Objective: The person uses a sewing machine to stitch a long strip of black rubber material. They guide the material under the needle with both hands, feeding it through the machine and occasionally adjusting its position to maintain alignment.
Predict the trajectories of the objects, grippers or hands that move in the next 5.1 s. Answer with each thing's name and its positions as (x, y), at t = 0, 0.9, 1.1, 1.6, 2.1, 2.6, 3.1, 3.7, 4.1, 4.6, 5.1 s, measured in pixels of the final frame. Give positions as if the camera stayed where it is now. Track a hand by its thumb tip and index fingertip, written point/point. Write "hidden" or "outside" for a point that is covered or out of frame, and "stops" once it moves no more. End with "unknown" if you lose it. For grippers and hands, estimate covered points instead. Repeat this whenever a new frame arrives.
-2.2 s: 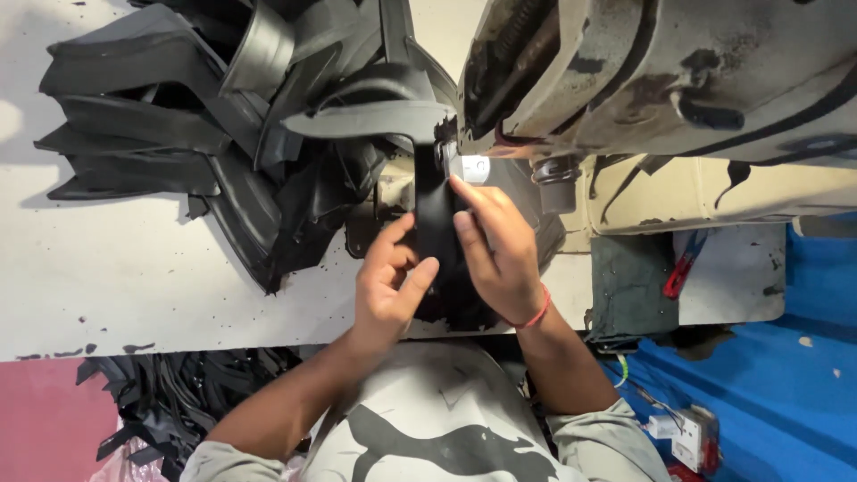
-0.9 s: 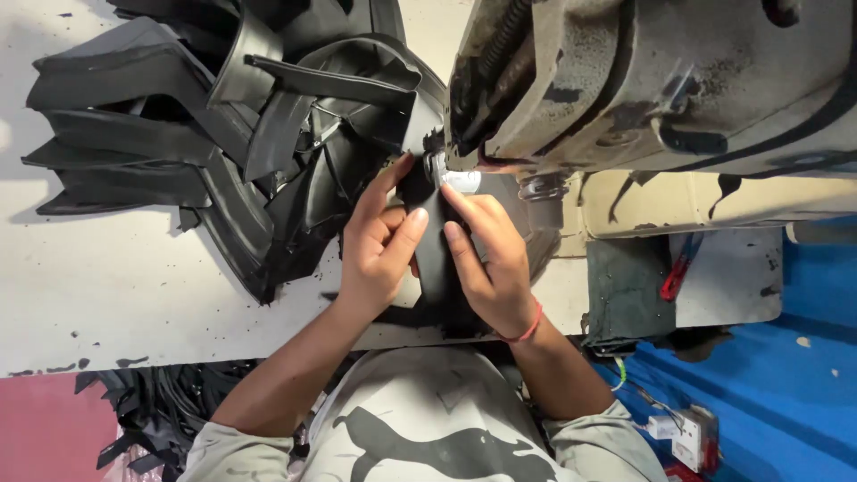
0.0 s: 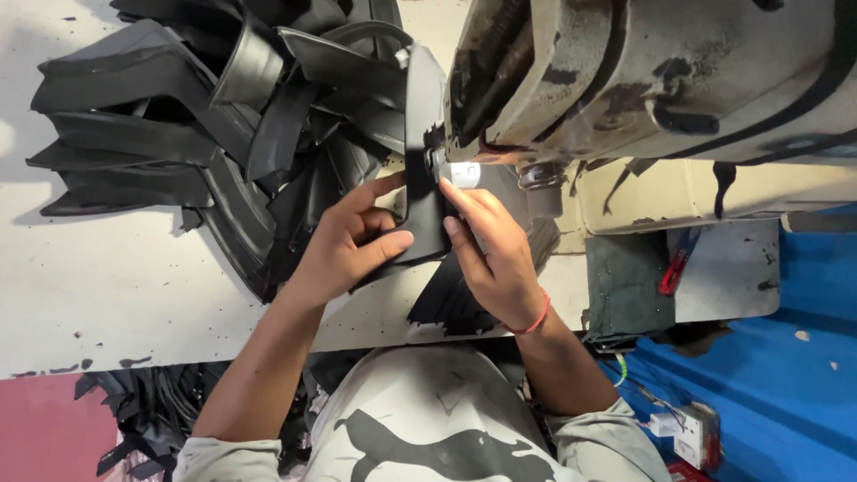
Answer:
black rubber strip: (424, 214) (405, 171) (410, 171) (420, 139) (421, 113) (415, 77) (415, 77) (415, 77) hidden hidden hidden
black rubber strip: hidden hidden hidden hidden (478, 258) (481, 230) (442, 257) (431, 257) (428, 232) (420, 192) (404, 163)
left hand: (406, 242)/(405, 178) (409, 213)/(392, 185) (408, 207)/(388, 178) (429, 279)/(404, 229) (420, 232)/(409, 182) (404, 202)/(385, 151) (429, 238)/(394, 172) (413, 191)/(382, 127) (410, 262)/(400, 205) (405, 205)/(403, 147) (415, 206)/(405, 159)
right hand: (448, 222)/(441, 181) (443, 238)/(447, 191) (435, 230)/(441, 183) (449, 225)/(445, 184) (454, 213)/(460, 174) (479, 218)/(486, 184) (456, 258)/(465, 225) (444, 224)/(439, 173) stops

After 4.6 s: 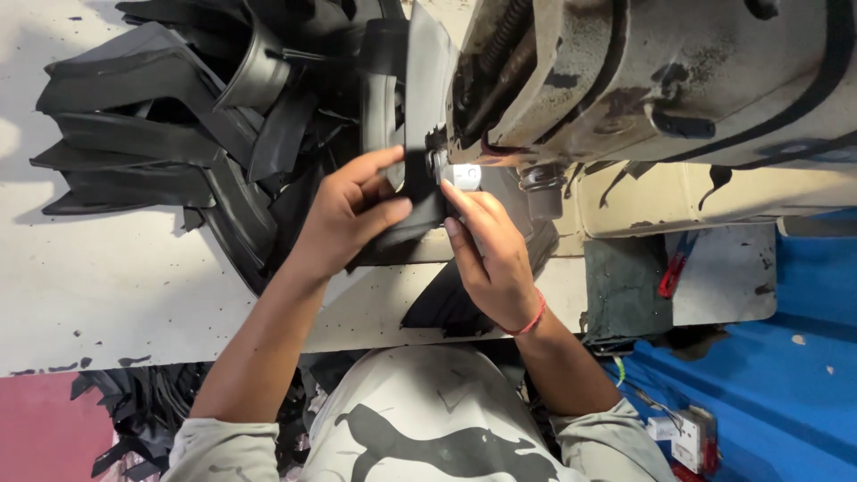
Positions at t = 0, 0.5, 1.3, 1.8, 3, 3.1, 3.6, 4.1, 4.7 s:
black rubber strip: (422, 194) (407, 165) (420, 138) (419, 101) (415, 70) (415, 70) (415, 70) hidden hidden
black rubber strip: hidden hidden hidden (481, 257) (441, 278) (440, 277) (432, 256) (426, 206) (409, 163)
left hand: (407, 207)/(406, 150) (417, 208)/(407, 161) (428, 278)/(416, 250) (415, 212)/(404, 163) (425, 213)/(408, 159) (425, 209)/(409, 152) (418, 270)/(407, 213) (412, 232)/(412, 161) (411, 189)/(410, 144)
right hand: (449, 223)/(444, 183) (446, 225)/(446, 178) (449, 224)/(448, 181) (461, 209)/(484, 168) (450, 230)/(449, 187) (452, 224)/(447, 183) stops

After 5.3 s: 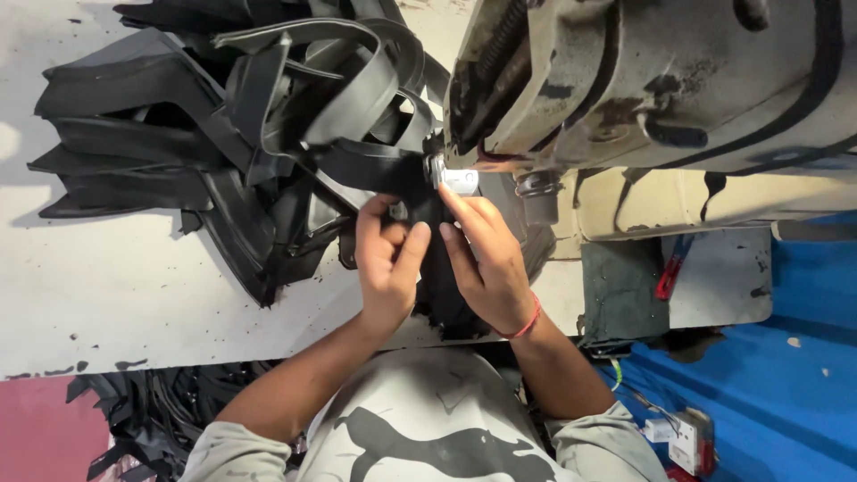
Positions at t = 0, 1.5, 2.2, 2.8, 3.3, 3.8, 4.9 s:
black rubber strip: (415, 174) (418, 88) (418, 88) hidden hidden hidden hidden
black rubber strip: hidden (446, 254) (434, 265) (426, 228) (422, 182) (408, 167) (417, 124)
left hand: (415, 229)/(392, 199) (435, 240)/(426, 200) (415, 201)/(390, 142) (411, 253)/(393, 237) (405, 195)/(402, 135) (417, 210)/(399, 185) (418, 235)/(402, 187)
right hand: (445, 230)/(444, 188) (450, 260)/(462, 234) (442, 228)/(441, 179) (450, 217)/(445, 181) (447, 219)/(443, 182) (448, 226)/(448, 183) (466, 206)/(473, 174)

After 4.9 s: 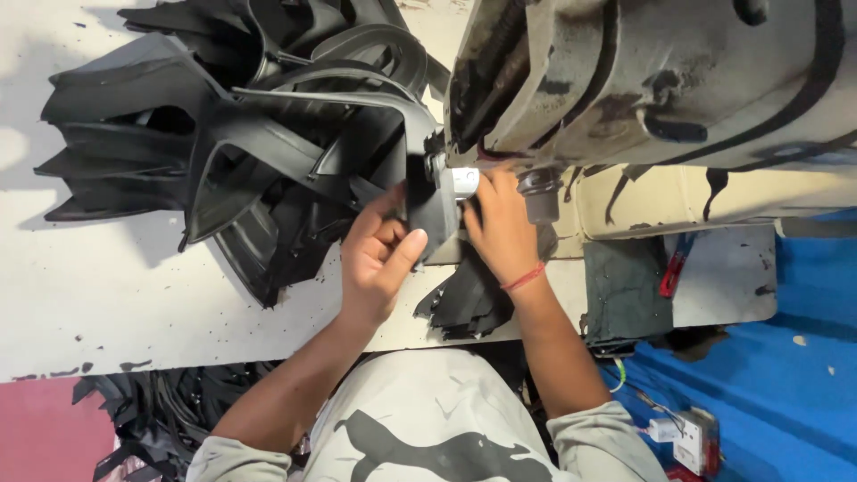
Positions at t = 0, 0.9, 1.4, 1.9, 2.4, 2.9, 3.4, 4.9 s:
black rubber strip: (418, 127) (405, 98) (405, 98) (405, 98) (405, 98) hidden hidden hidden
black rubber strip: (489, 261) (448, 272) (439, 266) (432, 237) (423, 194) (412, 165) (414, 162) (409, 91)
black rubber strip: hidden hidden hidden hidden hidden hidden (511, 224) (510, 247)
left hand: (419, 237)/(404, 190) (425, 241)/(398, 179) (409, 207)/(388, 151) (413, 265)/(404, 199) (403, 207)/(404, 147) (413, 208)/(403, 177) (418, 241)/(397, 197) (465, 259)/(463, 211)
right hand: (468, 208)/(474, 176) (457, 244)/(457, 212) (442, 233)/(443, 184) (448, 223)/(444, 183) (441, 228)/(441, 186) (441, 229)/(444, 184) (441, 226)/(445, 179) (529, 246)/(536, 244)

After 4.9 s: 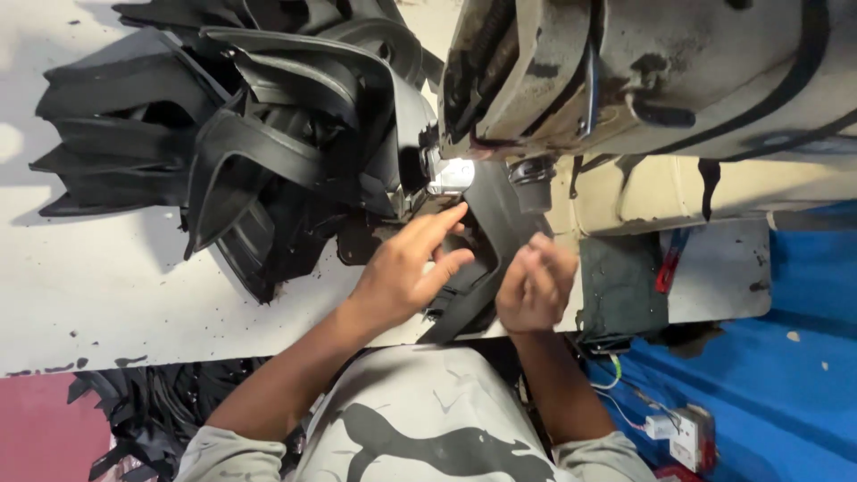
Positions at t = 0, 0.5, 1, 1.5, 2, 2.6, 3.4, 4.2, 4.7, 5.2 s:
black rubber strip: (506, 241) (501, 242) (504, 252) (446, 270) (427, 267) (427, 244) (413, 175) (408, 171) (418, 167) (414, 143)
left hand: (462, 253)/(460, 205) (455, 268)/(460, 228) (461, 280)/(466, 242) (422, 230)/(407, 175) (407, 197)/(391, 141) (409, 275)/(406, 207) (395, 174)/(402, 126) (407, 209)/(393, 182) (421, 273)/(401, 221) (407, 203)/(394, 155)
right hand: (527, 240)/(534, 237) (517, 230)/(525, 210) (517, 215)/(545, 191) (461, 239)/(467, 210) (437, 228)/(435, 180) (445, 219)/(440, 180) (441, 219)/(434, 176) (434, 229)/(436, 177) (444, 224)/(439, 183) (441, 222)/(437, 179)

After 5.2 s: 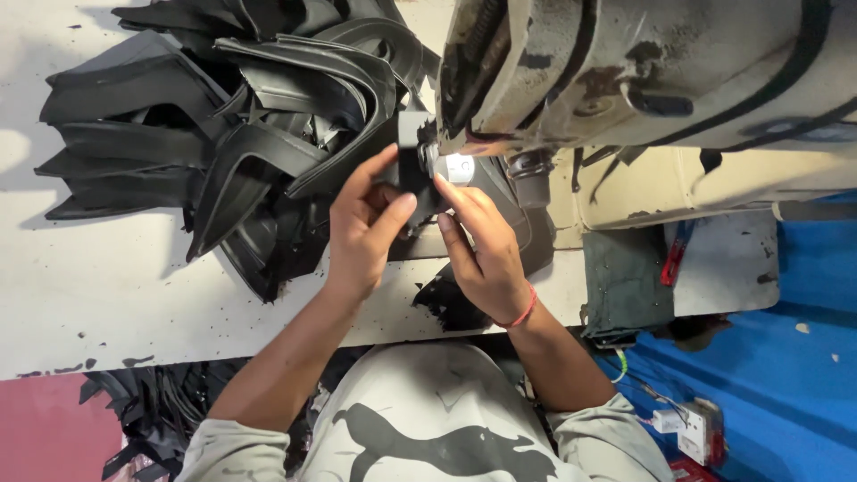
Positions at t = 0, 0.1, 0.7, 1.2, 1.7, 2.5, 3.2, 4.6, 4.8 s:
black rubber strip: (415, 141) (415, 135) (411, 121) (411, 121) (411, 121) hidden hidden hidden hidden
black rubber strip: (516, 228) (516, 228) (506, 245) (454, 252) (439, 276) (432, 242) (418, 172) (418, 133) (420, 98)
left hand: (408, 201)/(395, 153) (410, 190)/(397, 141) (453, 258)/(457, 245) (447, 244)/(455, 219) (416, 216)/(396, 157) (415, 273)/(408, 215) (397, 174)/(401, 130) (427, 266)/(418, 265) (416, 235)/(403, 189)
right hand: (442, 219)/(438, 176) (442, 218)/(438, 176) (522, 197)/(540, 174) (457, 260)/(469, 231) (447, 227)/(444, 185) (450, 219)/(443, 179) (446, 217)/(439, 175) (447, 220)/(443, 180) (446, 221)/(440, 182)

